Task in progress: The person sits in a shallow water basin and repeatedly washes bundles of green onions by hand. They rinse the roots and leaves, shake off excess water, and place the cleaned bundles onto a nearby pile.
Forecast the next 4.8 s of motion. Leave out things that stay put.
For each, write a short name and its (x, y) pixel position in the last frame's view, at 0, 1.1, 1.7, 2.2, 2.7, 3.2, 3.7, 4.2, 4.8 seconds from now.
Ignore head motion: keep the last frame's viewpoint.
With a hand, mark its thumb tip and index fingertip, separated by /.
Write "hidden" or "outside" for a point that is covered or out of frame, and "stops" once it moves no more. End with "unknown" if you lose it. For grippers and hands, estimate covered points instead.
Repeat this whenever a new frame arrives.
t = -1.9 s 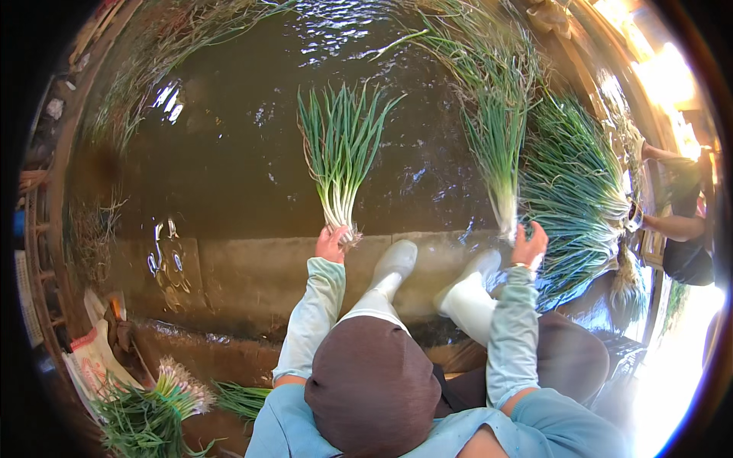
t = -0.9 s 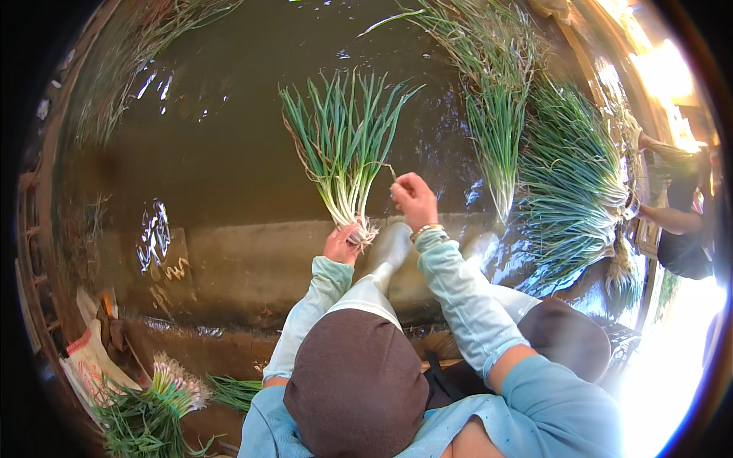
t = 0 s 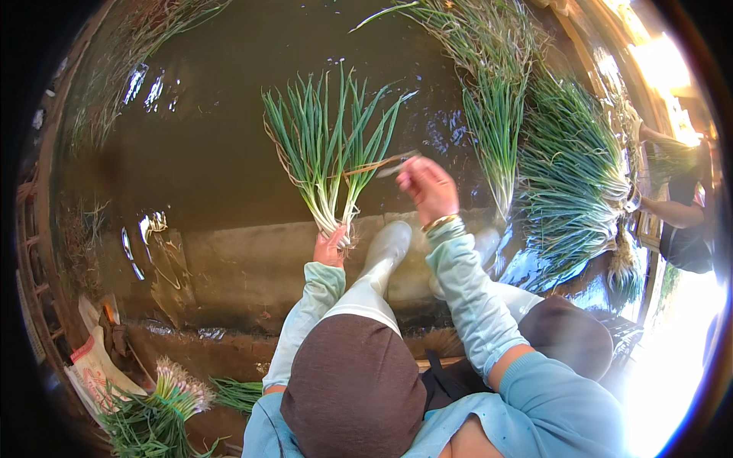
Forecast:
bunch of green onions: (329, 158) (326, 161) (336, 164) (337, 159) (333, 164) (333, 171) (333, 169) (335, 170) (341, 171)
left hand: (342, 228)/(338, 225) (336, 229)/(334, 221) (341, 232)/(338, 226) (327, 231)/(327, 224) (333, 236)/(331, 230) (331, 240)/(328, 233) (344, 239)/(335, 232) (344, 240)/(332, 229) (351, 242)/(337, 230)
right hand: (418, 166)/(408, 164) (482, 178)/(472, 182) (357, 245)/(362, 243) (341, 207)/(335, 208) (348, 197)/(345, 200) (343, 207)/(346, 208) (334, 204)/(339, 191) (350, 207)/(351, 197) (354, 200)/(356, 185)

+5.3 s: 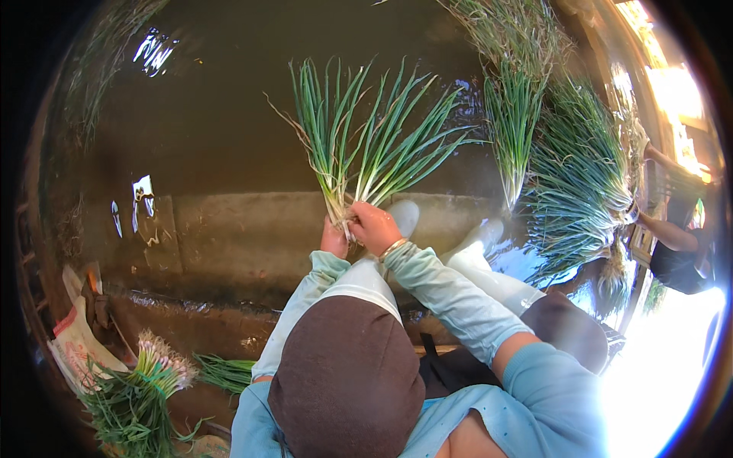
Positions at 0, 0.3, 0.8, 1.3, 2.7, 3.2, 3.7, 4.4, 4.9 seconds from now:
bunch of green onions: (361, 143) (356, 143) (360, 147) (369, 147) (347, 158) (352, 157) (349, 163) (327, 174) (317, 176)
left hand: (356, 221)/(343, 206) (356, 220)/(345, 212) (344, 211)/(335, 203) (354, 213)/(343, 208) (326, 225)/(331, 223) (329, 228)/(339, 221) (321, 235)/(328, 229) (299, 247)/(308, 243) (294, 247)/(299, 242)
right hand: (352, 223)/(350, 217) (424, 133)/(417, 134) (375, 179)/(383, 184) (378, 175)/(378, 174) (403, 118)/(402, 125) (420, 119)/(417, 126) (378, 124)/(377, 129) (412, 124)/(409, 127) (376, 150)/(374, 154)

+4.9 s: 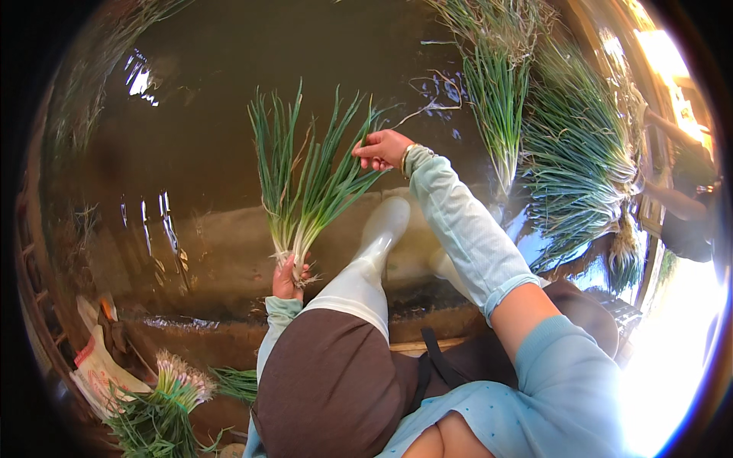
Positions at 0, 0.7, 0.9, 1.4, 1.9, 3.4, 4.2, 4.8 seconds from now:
bunch of green onions: (304, 183) (311, 167) (315, 163) (310, 167) (305, 170) (335, 162) (347, 151) (343, 148)
left hand: (289, 257)/(295, 250) (304, 244)/(306, 234) (309, 240)/(308, 232) (302, 243)/(299, 238) (298, 247)/(294, 239) (322, 228)/(327, 225) (329, 231)/(333, 209) (332, 230)/(334, 213)
right hand: (356, 150)/(356, 154) (324, 198)/(327, 185) (325, 196)/(327, 190) (452, 32)/(464, 25) (427, 121)/(427, 120) (346, 159)/(350, 142) (339, 221)/(338, 210) (366, 190)/(362, 192)

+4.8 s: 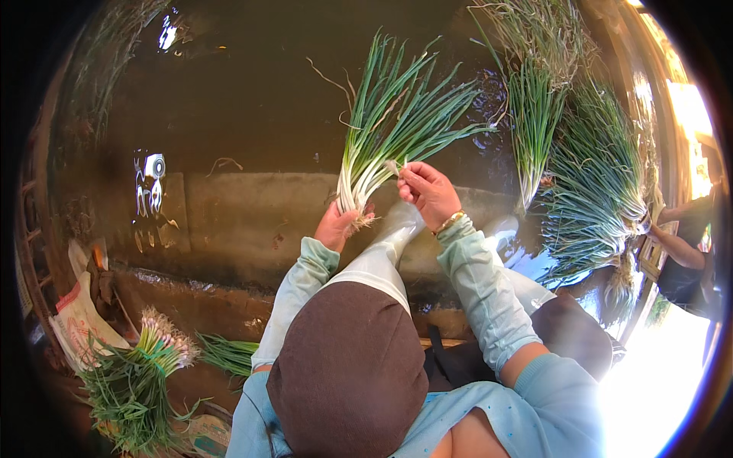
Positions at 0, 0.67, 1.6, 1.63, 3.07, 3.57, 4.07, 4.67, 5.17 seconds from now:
bunch of green onions: (384, 132) (391, 136) (407, 159) (408, 160) (417, 163) outside (344, 105) (360, 133) (362, 134)
left hand: (358, 209)/(361, 194) (366, 213)/(366, 199) (369, 235)/(366, 213) (355, 236)/(357, 219) (369, 213)/(369, 201) (170, 46)/(158, 34) (358, 193)/(323, 166) (362, 218)/(364, 210) (354, 212)/(357, 205)
right hand: (403, 175)/(398, 177) (377, 230)/(380, 231) (401, 70)/(395, 73) (401, 97)/(394, 99) (409, 185)/(402, 170) (393, 199)/(389, 191) (435, 176)/(430, 166) (383, 179)/(386, 183) (406, 169)/(413, 161)

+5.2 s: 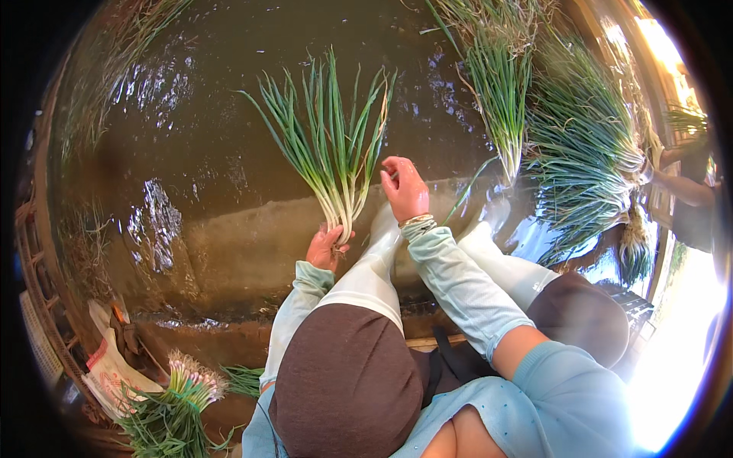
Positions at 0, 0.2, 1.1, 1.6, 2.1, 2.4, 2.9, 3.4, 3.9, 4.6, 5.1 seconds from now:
bunch of green onions: (330, 151) (330, 151) (323, 151) (325, 151) (324, 152) (323, 155) (324, 155) (320, 158) (324, 157) (332, 167) (338, 171)
left hand: (338, 229)/(341, 221) (339, 228)/(343, 219) (334, 223)/(340, 214) (334, 224)/(341, 219) (332, 223)/(339, 219) (331, 226)/(336, 223) (323, 229)/(336, 223) (317, 234)/(331, 227) (320, 236)/(333, 231) (327, 244)/(335, 241) (326, 248)/(333, 247)
right hand: (377, 176)/(383, 167) (357, 180)/(360, 169) (354, 171)/(350, 160) (405, 112)/(401, 109) (366, 191)/(364, 186) (448, 98)/(447, 97) (372, 178)/(367, 160) (400, 150)/(404, 151) (361, 175)/(364, 179) (429, 94)/(425, 89) (415, 89)/(414, 85)

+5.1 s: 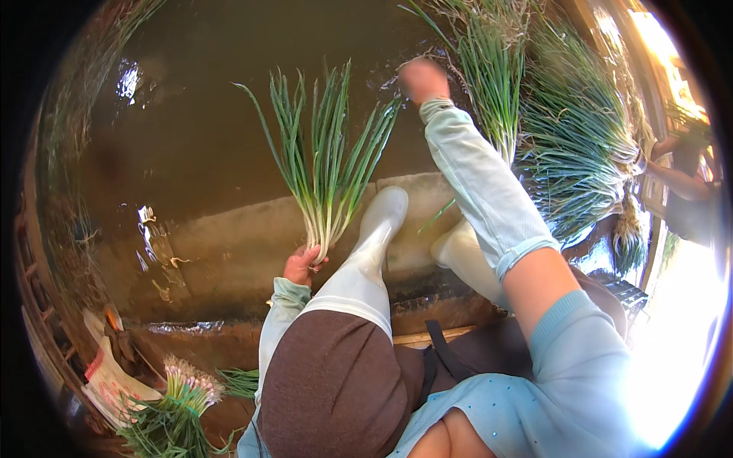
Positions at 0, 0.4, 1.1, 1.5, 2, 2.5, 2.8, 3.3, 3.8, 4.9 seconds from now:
bunch of green onions: (325, 166) (330, 156) (337, 144) (343, 160) (345, 176) (345, 188) (337, 193) (263, 187) (203, 96) (235, 98)
left hand: (316, 246)/(323, 244) (327, 236)/(331, 235) (336, 229)/(330, 230) (334, 242)/(330, 241) (330, 251)/(330, 248) (317, 265)/(318, 264) (307, 268)/(316, 268) (206, 287)/(213, 266) (273, 151)/(264, 131) (262, 176)/(244, 171)
right hand: (404, 79)/(403, 76) (350, 149)/(356, 148) (337, 174)/(341, 182) (407, 22)/(398, 21) (366, 90)/(364, 87) (408, 100)/(407, 94) (420, 98)/(425, 98) (457, 11)/outside (396, 156)/(394, 153) (386, 182)/(385, 185)

